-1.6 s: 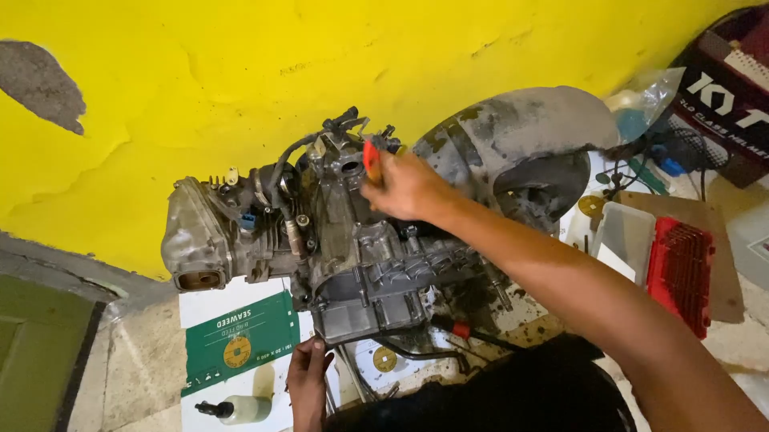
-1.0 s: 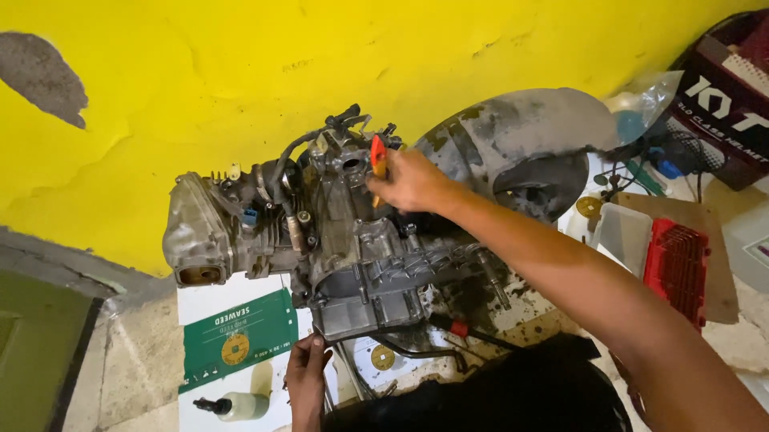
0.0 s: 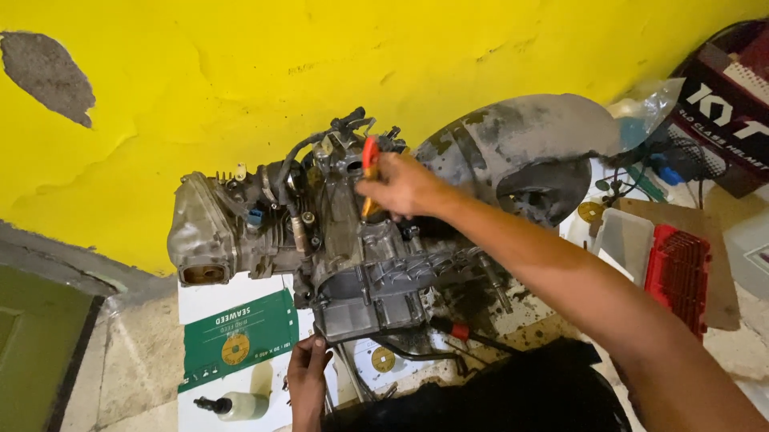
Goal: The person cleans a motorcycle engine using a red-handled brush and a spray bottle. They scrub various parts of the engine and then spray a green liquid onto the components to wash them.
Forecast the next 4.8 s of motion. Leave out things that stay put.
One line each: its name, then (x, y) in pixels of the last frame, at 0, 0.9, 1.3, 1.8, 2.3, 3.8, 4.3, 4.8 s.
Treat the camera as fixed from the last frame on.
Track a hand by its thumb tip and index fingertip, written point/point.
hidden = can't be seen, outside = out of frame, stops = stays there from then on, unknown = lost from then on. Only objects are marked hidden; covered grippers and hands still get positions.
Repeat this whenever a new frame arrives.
red and yellow handled brush: (369, 176) (372, 173) (355, 174) (353, 175) (341, 163) (362, 184) (364, 174) (383, 185)
right hand: (359, 186)/(370, 197) (357, 188)/(355, 187) (340, 189)/(346, 194) (338, 195)/(345, 198) (329, 178)/(335, 171) (354, 196)/(350, 199) (350, 197)/(355, 200) (374, 200)/(377, 195)

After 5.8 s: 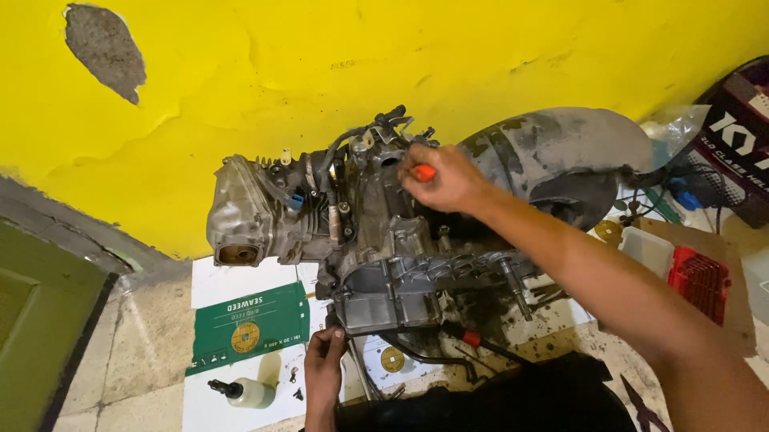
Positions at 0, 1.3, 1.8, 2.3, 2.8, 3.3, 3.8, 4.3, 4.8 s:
red and yellow handled brush: (418, 174) (429, 181) (420, 190) (425, 200) (426, 186) (433, 185) (423, 191) stops
right hand: (410, 178)/(409, 177) (411, 187)/(415, 183) (406, 195)/(413, 192) (415, 210)/(410, 201) (418, 196)/(414, 189) (425, 190)/(416, 191) (414, 196)/(413, 194) (425, 193)/(419, 198) (410, 197)/(410, 196)

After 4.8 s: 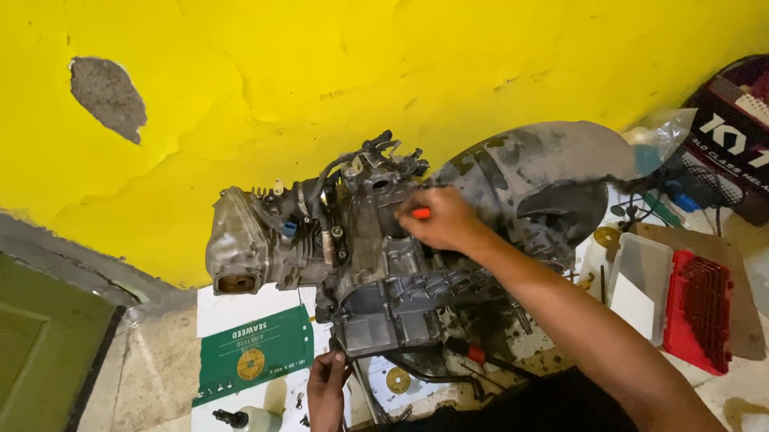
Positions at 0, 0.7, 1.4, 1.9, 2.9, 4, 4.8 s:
red and yellow handled brush: (415, 214) (414, 209) (409, 207) (399, 196) (398, 178) (375, 208) (379, 182)
right hand: (399, 218)/(400, 218) (405, 218)/(404, 217) (398, 214)/(404, 225) (386, 206)/(408, 220) (377, 192)/(382, 200) (361, 239)/(364, 234) (369, 202)/(376, 207)

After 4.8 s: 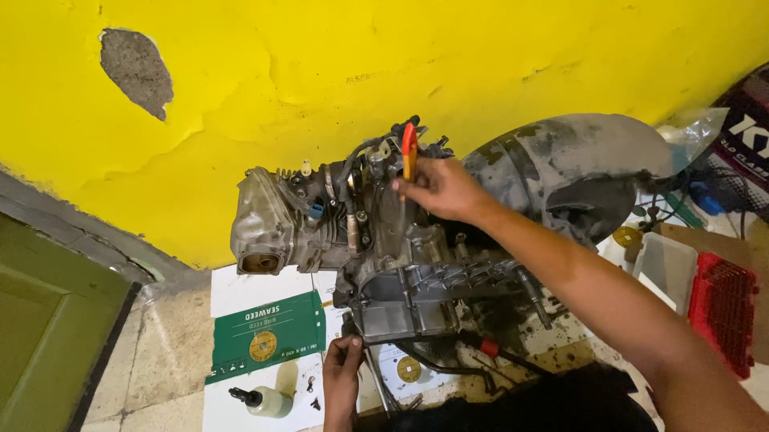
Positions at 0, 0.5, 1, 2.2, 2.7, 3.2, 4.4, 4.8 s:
red and yellow handled brush: (408, 168) (396, 176) (392, 179) (425, 179) (429, 181) (441, 181) (459, 282) (468, 260)
left hand: (356, 341)/(359, 341) (356, 341)/(360, 340) (356, 341)/(358, 341) (355, 340)/(358, 340) (357, 341)/(360, 339) (357, 341)/(359, 338) (389, 356)/(358, 335) (378, 335)/(354, 324)
right hand: (398, 188)/(403, 193) (390, 197)/(395, 196) (382, 196)/(387, 199) (408, 187)/(427, 195) (414, 188)/(431, 203) (426, 196)/(437, 204) (432, 282)/(437, 270) (455, 272)/(453, 254)

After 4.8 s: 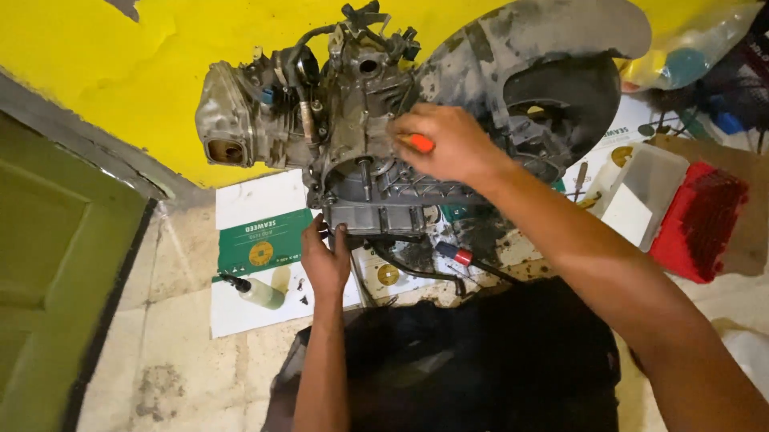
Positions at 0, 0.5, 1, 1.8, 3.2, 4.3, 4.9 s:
red and yellow handled brush: (410, 140) (411, 138) (411, 139) (388, 96) (468, 105) (525, 141) (519, 146)
right hand: (397, 151)/(397, 135) (397, 166)/(388, 152) (413, 148)/(413, 134) (389, 131)/(411, 136) (431, 141)/(439, 133) (484, 162)/(483, 151) (481, 172)/(482, 159)

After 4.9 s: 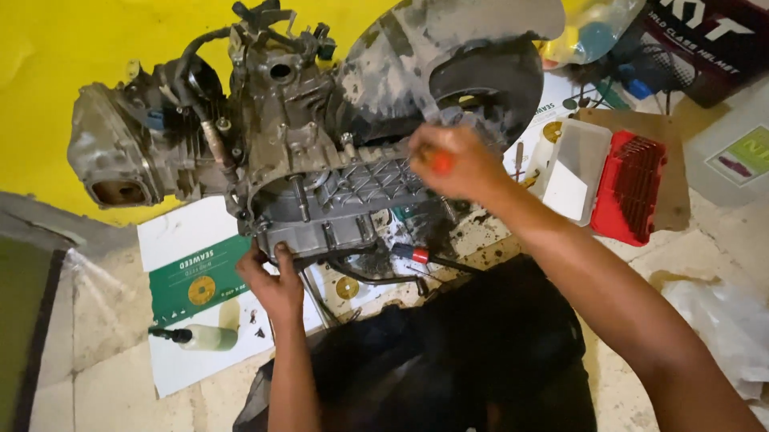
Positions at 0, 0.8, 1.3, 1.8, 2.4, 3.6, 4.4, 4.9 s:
red and yellow handled brush: (433, 158) (380, 269) (342, 302) stops
small spray bottle with black nozzle: (201, 337) (201, 337) (194, 341) (226, 317) (350, 240) (361, 247) (352, 220) (349, 227)
left hand: (280, 249)/(260, 247) (230, 331)/(196, 331) (224, 337)/(183, 344) (248, 317)/(222, 310) (387, 293)/(350, 221) (400, 280)/(371, 247) (390, 257)/(372, 224) (393, 256)/(365, 223)
right hand: (414, 170)/(413, 156) (444, 275)/(433, 248) (454, 254)/(450, 230) (376, 319)/(372, 269) (336, 185)/(341, 142) (315, 212)/(326, 162) (317, 195)/(328, 139) (316, 199)/(319, 146)

